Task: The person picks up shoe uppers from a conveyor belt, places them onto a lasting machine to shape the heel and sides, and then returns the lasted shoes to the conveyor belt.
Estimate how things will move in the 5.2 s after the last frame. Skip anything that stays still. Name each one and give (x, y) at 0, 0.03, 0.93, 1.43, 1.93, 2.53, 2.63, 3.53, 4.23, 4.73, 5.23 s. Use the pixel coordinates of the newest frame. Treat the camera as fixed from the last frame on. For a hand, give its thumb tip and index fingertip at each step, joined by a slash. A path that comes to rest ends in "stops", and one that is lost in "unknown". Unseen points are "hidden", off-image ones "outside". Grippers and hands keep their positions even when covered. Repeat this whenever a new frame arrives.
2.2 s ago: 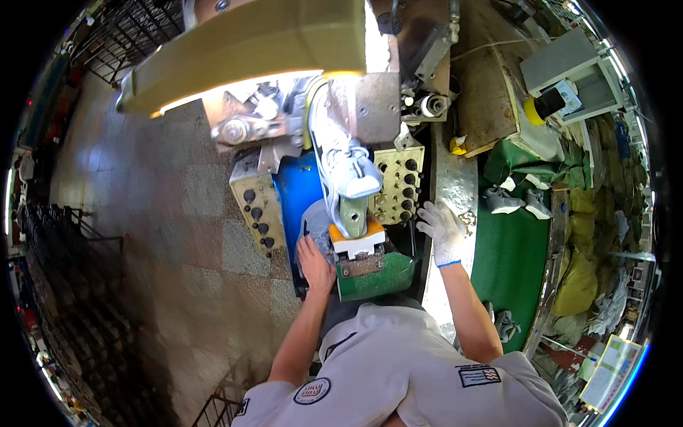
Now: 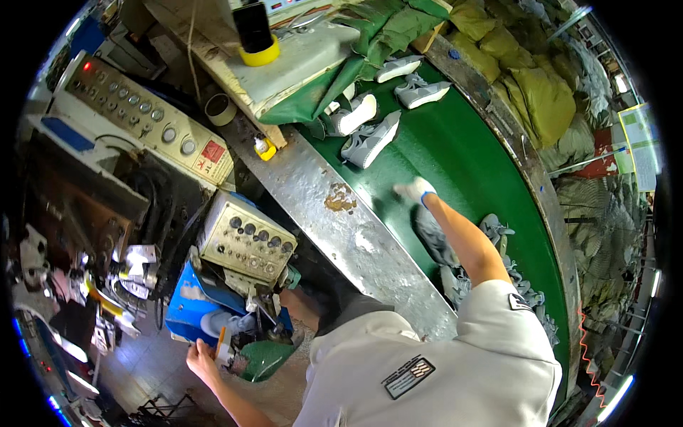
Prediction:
gray sneaker on a last: (227, 323) (227, 323) (227, 323) (227, 323) (227, 323) (227, 323) (235, 323) (240, 370) (430, 222) stops
gray sneaker on a last: (371, 141) (371, 141) (258, 278) (164, 318) (149, 318) (141, 325) (141, 325) (141, 325) (167, 324) (202, 335) (202, 335)
gray sneaker on a last: (351, 114) (351, 114) (351, 114) (351, 114) (351, 114) (351, 114) (351, 114) (351, 114) (351, 114) (359, 140) (234, 300)
left hand: (196, 340)/(205, 348) (199, 343)/(208, 351) (202, 282)/(206, 269) (153, 319)/(146, 310) (158, 315)/(169, 302) (220, 331)/(220, 334) (255, 329)/(250, 335) (214, 398)/(213, 381) (172, 328)/(158, 328) (205, 369)/(203, 374) (202, 294)/(210, 287)
right hand: (393, 188)/(407, 191) (388, 179)/(404, 186) (273, 265)/(262, 272) (174, 296)/(169, 286) (166, 290)/(165, 289) (214, 268)/(215, 252) (255, 259)/(248, 249) (193, 367)/(187, 349) (382, 159)/(402, 165) (358, 140)/(360, 143) (252, 273)/(241, 274)

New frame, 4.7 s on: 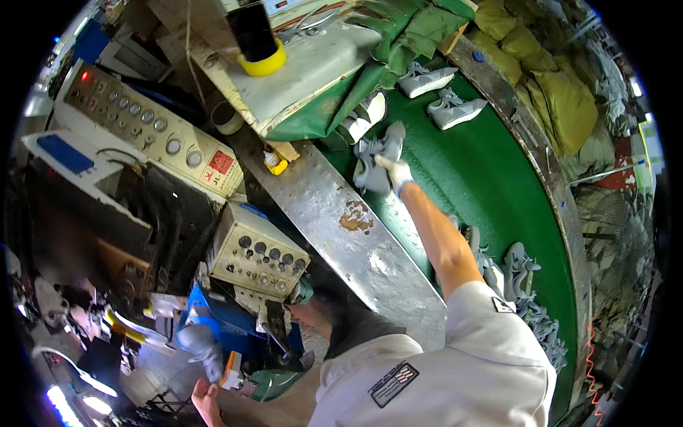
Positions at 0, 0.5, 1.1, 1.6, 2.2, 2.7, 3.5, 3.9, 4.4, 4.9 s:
gray sneaker on a last: (201, 348) (201, 348) (201, 348) (201, 348) (228, 339) (245, 333) (278, 344) (468, 262) (475, 246) (475, 246)
gray sneaker on a last: (378, 158) (242, 343) (166, 346) (164, 340) (171, 334) (176, 344) (176, 344) (180, 346) (221, 351) (221, 351)
gray sneaker on a last: (364, 115) (364, 115) (364, 115) (364, 115) (364, 115) (364, 115) (364, 115) (364, 115) (371, 128) (326, 256)
left hand: (212, 386)/(210, 390) (208, 330)/(216, 319) (168, 345)/(161, 335) (179, 334)/(185, 323) (188, 336)/(199, 322) (266, 343)/(255, 350) (193, 387)/(194, 381) (188, 342)/(177, 344) (211, 391)/(212, 391) (199, 354)/(199, 349)
right hand: (377, 157)/(379, 158) (257, 316)/(247, 311) (168, 322)/(165, 312) (171, 315)/(172, 311) (187, 300)/(189, 297) (267, 296)/(268, 282) (267, 313)/(258, 312) (462, 222)/(472, 229) (347, 132)/(383, 137) (372, 245)/(331, 246)

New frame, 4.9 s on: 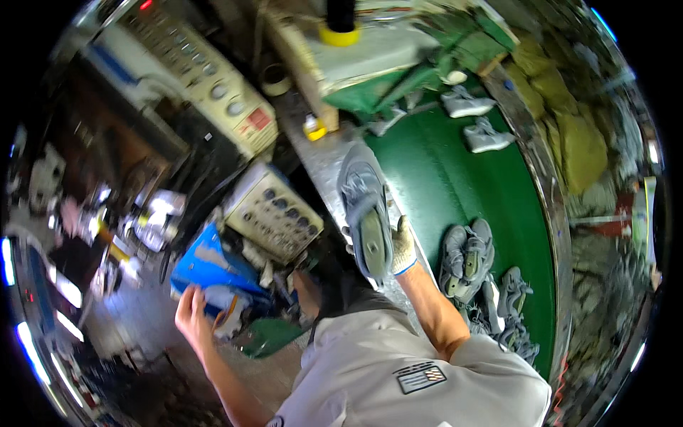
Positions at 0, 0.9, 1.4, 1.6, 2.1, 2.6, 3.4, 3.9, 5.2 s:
gray sneaker on a last: (224, 303) (224, 303) (224, 303) (224, 303) (224, 303) (237, 292) (238, 339) (477, 264) (483, 261)
gray sneaker on a last: (365, 213) (158, 278) (159, 272) (157, 275) (157, 274) (156, 284) (156, 284) (174, 279) (239, 290)
gray sneaker on a last: (488, 137) (488, 137) (488, 137) (488, 137) (488, 137) (488, 137) (488, 137) (488, 137) (401, 208)
left hand: (195, 292)/(195, 287) (160, 276)/(155, 265) (177, 271)/(183, 259) (177, 272)/(181, 260) (176, 267)/(185, 253) (260, 296)/(247, 304) (217, 339)/(224, 337) (185, 276)/(170, 272) (252, 235)/(249, 227)
right hand: (403, 217)/(363, 211) (175, 247)/(174, 237) (182, 244)/(183, 235) (182, 246)/(182, 236) (186, 239)/(187, 244) (299, 236)/(292, 228) (229, 304)/(219, 305) (477, 224)/(477, 229) (416, 202)/(405, 199)

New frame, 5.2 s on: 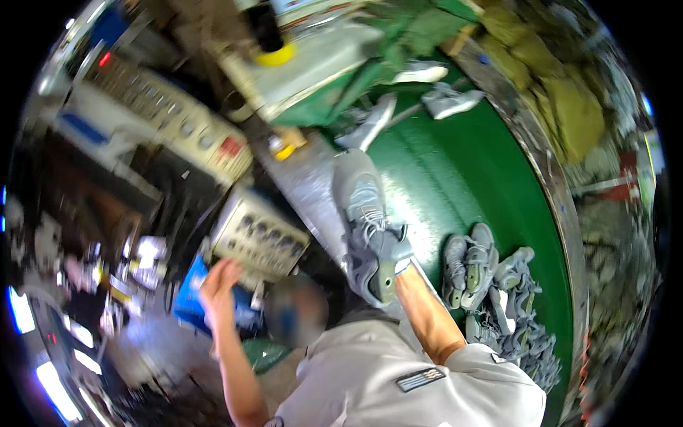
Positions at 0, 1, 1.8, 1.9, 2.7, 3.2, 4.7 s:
gray sneaker on a last: (243, 315) (243, 315) (243, 315) (246, 312) (211, 370) (372, 251) (412, 250)
gray sneaker on a last: (368, 226) (164, 304) stops
gray sneaker on a last: (366, 123) (366, 123) (366, 123) (366, 123) (366, 123) (366, 123) (230, 292)
left hand: (229, 270)/(228, 261) (158, 306)/(162, 295) (219, 326)/(218, 324) (243, 332)/(237, 334) (196, 380)/(195, 369) (171, 342)/(164, 338) (184, 304)/(186, 301)
right hand: (388, 215)/(373, 216) (170, 285)/(170, 277) (212, 270)/(217, 256) (257, 264)/(249, 255) (208, 328)/(211, 301) (351, 220)/(352, 203) (208, 293)/(208, 280)

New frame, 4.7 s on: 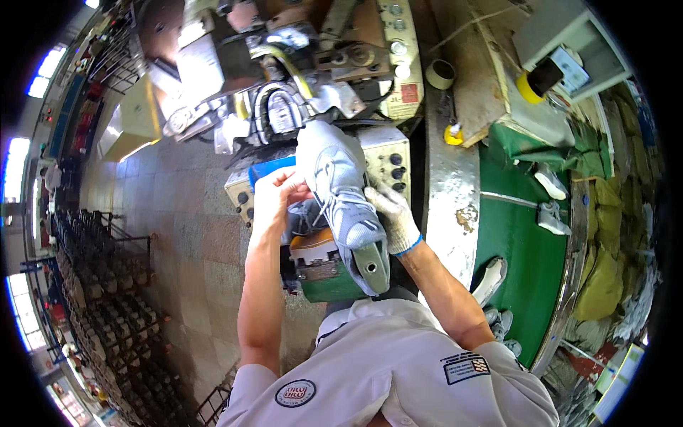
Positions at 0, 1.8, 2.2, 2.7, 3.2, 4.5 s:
gray sneaker on a last: (304, 217) hidden hidden (300, 230) (247, 280) (487, 293)
gray sneaker on a last: (341, 203) (295, 164) stops
gray sneaker on a last: (552, 219) (552, 219) (552, 219) (552, 219) (552, 219) (547, 232)
left hand: (302, 174)/(303, 173) (274, 167)/(294, 157) (295, 198)/(290, 193) (318, 224)/(303, 213) (235, 272)/(236, 253) (282, 175)/(271, 168)
right hand: (369, 189)/(359, 176) (313, 146)/(312, 142) (347, 163)/(345, 155) (421, 217)/(418, 209) (395, 226)/(383, 206) (539, 231)/(534, 245)

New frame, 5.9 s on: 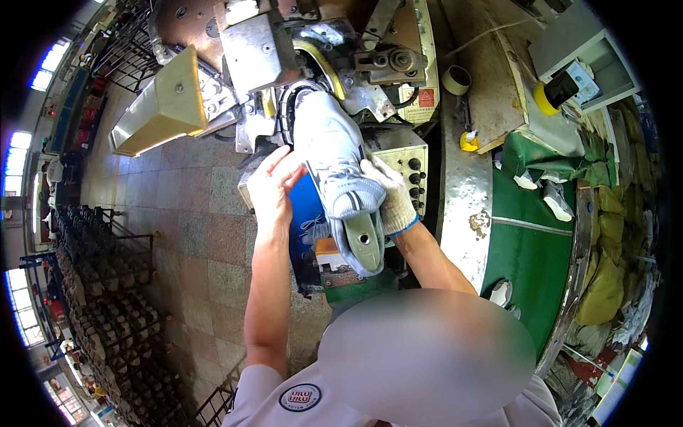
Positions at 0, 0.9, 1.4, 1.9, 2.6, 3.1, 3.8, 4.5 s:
gray sneaker on a last: (312, 239) hidden hidden (314, 243) (442, 268) (509, 323) (510, 274) (510, 274)
gray sneaker on a last: (339, 181) (314, 162) (316, 173) (316, 173) (316, 173) (293, 164) (338, 229) (338, 229)
gray sneaker on a last: (525, 179) (525, 179) (525, 179) (525, 179) (525, 179) (525, 179) (514, 183) (403, 219)
left hand: (294, 162)/(287, 149) (294, 162)/(318, 162) (340, 230)/(331, 219) (316, 240)/(301, 228) (342, 209)/(328, 194) (299, 181)/(269, 167) (279, 269)/(274, 262) (360, 186)/(360, 187)
right hand: (366, 162)/(354, 154) (340, 147)/(333, 148) (437, 209)/(431, 196) (451, 226)/(446, 215) (456, 239)/(446, 235) (524, 287)/(525, 292) (509, 174)/(507, 184) (419, 202)/(404, 200)

